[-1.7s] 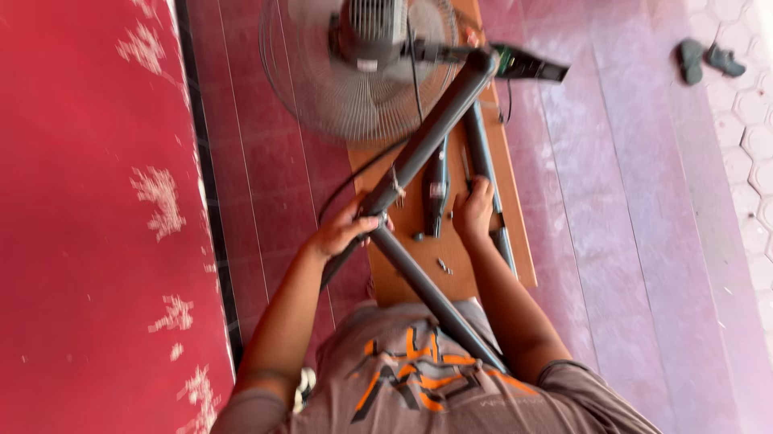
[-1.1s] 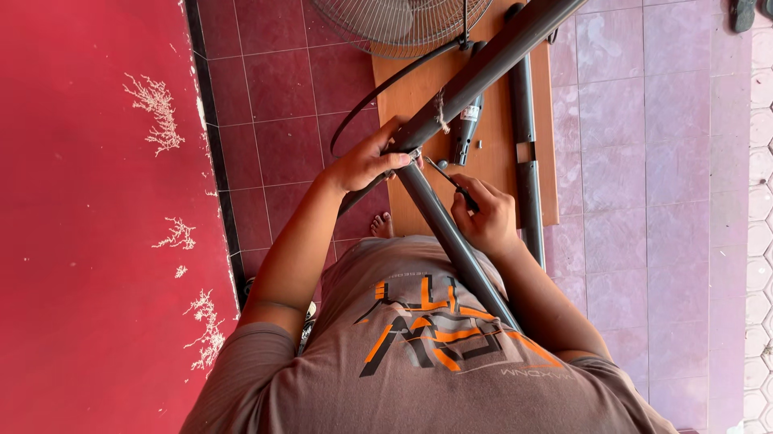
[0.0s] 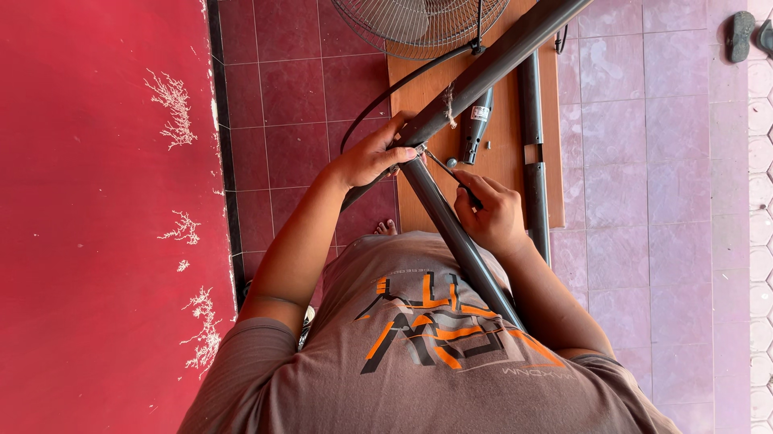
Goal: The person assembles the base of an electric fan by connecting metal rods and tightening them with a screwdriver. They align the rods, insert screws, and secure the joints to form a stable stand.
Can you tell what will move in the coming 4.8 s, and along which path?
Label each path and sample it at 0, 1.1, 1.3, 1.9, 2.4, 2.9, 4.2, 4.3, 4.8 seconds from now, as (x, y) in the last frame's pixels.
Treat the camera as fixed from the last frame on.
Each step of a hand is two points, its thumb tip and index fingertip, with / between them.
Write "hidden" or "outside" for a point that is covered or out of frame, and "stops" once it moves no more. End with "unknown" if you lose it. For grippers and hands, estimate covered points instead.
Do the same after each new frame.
left hand: (413, 153)/(426, 124) (417, 161)/(426, 118) (417, 161)/(424, 117) (416, 161)/(425, 118) (419, 161)/(427, 117) stops
right hand: (462, 187)/(457, 171) (449, 187)/(463, 185) (450, 187)/(456, 181) (446, 187)/(459, 175) (444, 186)/(454, 181) (452, 186)/(457, 174) (446, 196)/(462, 168) (449, 192)/(465, 170) (453, 191)/(462, 187)

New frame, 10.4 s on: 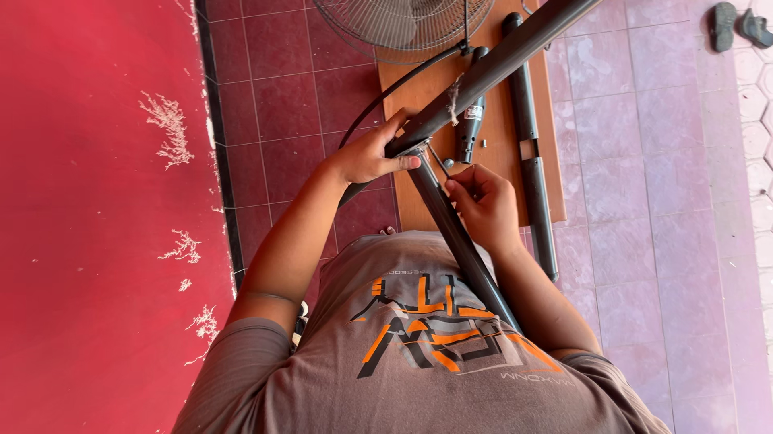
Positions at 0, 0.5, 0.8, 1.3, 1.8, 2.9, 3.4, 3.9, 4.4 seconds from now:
right hand: (449, 184)/(451, 187) (454, 181)/(456, 182) (448, 185)/(456, 180) (446, 181)/(450, 180) (447, 181)/(452, 185) (455, 181)/(457, 171) (454, 178)/(455, 167) (448, 179)/(447, 177) (442, 181)/(448, 187)

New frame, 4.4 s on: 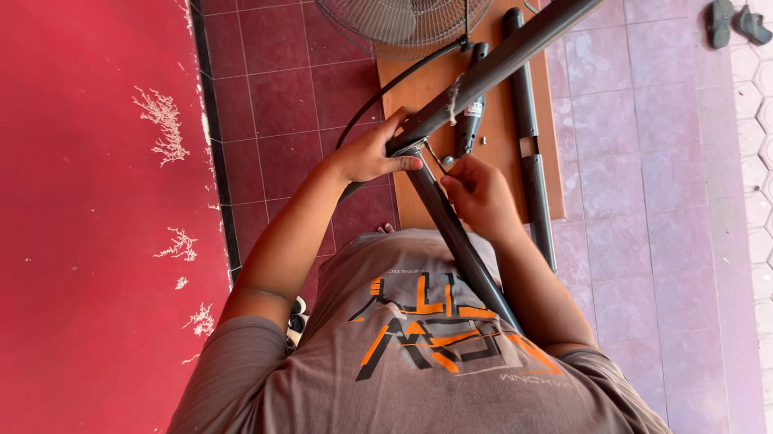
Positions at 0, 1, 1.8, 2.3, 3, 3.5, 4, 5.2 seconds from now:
dark grey T-shaped fan stand: (408, 148) (413, 139) (415, 136) (425, 130) (424, 130) (434, 136) (406, 214) (347, 281)
black-handled screwdriver: (448, 175) (450, 170) (446, 168) (453, 160) (452, 160) (461, 164) (449, 223) (443, 224)
left hand: (423, 169)/(425, 121) (409, 157)/(419, 150) (413, 106)/(425, 142) (417, 124)/(416, 140) (421, 120)/(411, 141) (411, 171)/(389, 130) (418, 214)/(419, 186) (345, 290)/(355, 273)
right hand: (442, 177)/(448, 183) (447, 177)/(448, 176) (422, 189)/(440, 185) (430, 183)/(444, 168) (431, 184)/(445, 180) (444, 193)/(443, 176) (441, 251)/(423, 240) (437, 233)/(434, 228)

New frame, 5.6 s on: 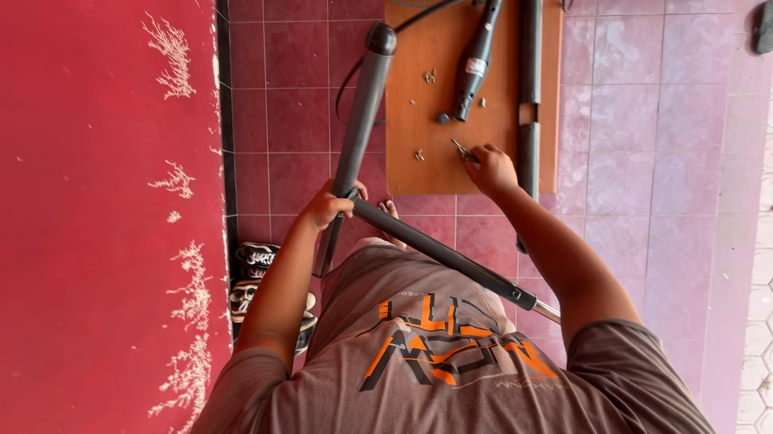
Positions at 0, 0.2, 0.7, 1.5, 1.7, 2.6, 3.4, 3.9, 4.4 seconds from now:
dark grey T-shaped fan stand: (354, 204) (350, 195) (365, 176) (407, 173) (410, 176) stops
black-handled screwdriver: (470, 157) (465, 168) (459, 171) (449, 153) (448, 155) (428, 168) (433, 165) stops
left hand: (349, 209)/(361, 200) (346, 201)/(359, 193) (356, 185)/(380, 174) (410, 173)/(422, 153) (411, 179)/(423, 157) (412, 178)/(421, 169) (409, 147)/(423, 160) (414, 149)/(422, 172) (414, 150)/(424, 170)
right hand: (466, 163)/(469, 156) (466, 171)/(468, 169) (445, 173)/(446, 167) (421, 168)/(424, 165) (421, 169)/(427, 165) (423, 177)/(428, 171) (427, 171)/(434, 173) stops

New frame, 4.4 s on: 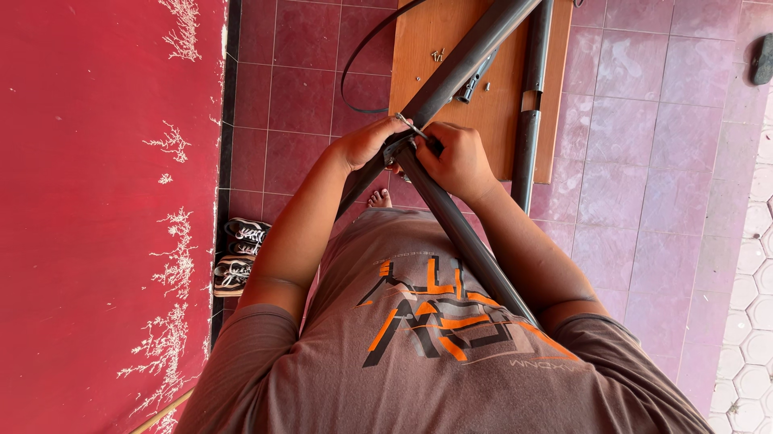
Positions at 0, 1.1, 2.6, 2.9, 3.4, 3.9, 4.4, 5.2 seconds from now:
black-handled screwdriver: (425, 137) (428, 139) (458, 174) (452, 176) (453, 174) (450, 177) (450, 176) (457, 176)
left hand: (406, 119)/(415, 143) (410, 121)/(418, 142) (413, 133)/(418, 143) (417, 150)/(416, 147) (411, 156)/(420, 138) (416, 153)/(415, 144) stops
right hand: (422, 142)/(425, 140) (420, 140)/(422, 141) (452, 181)/(463, 176) (448, 183)/(455, 182) (450, 181)/(452, 191) (442, 184)/(446, 186) (443, 176)/(450, 196) (448, 180)/(461, 177)

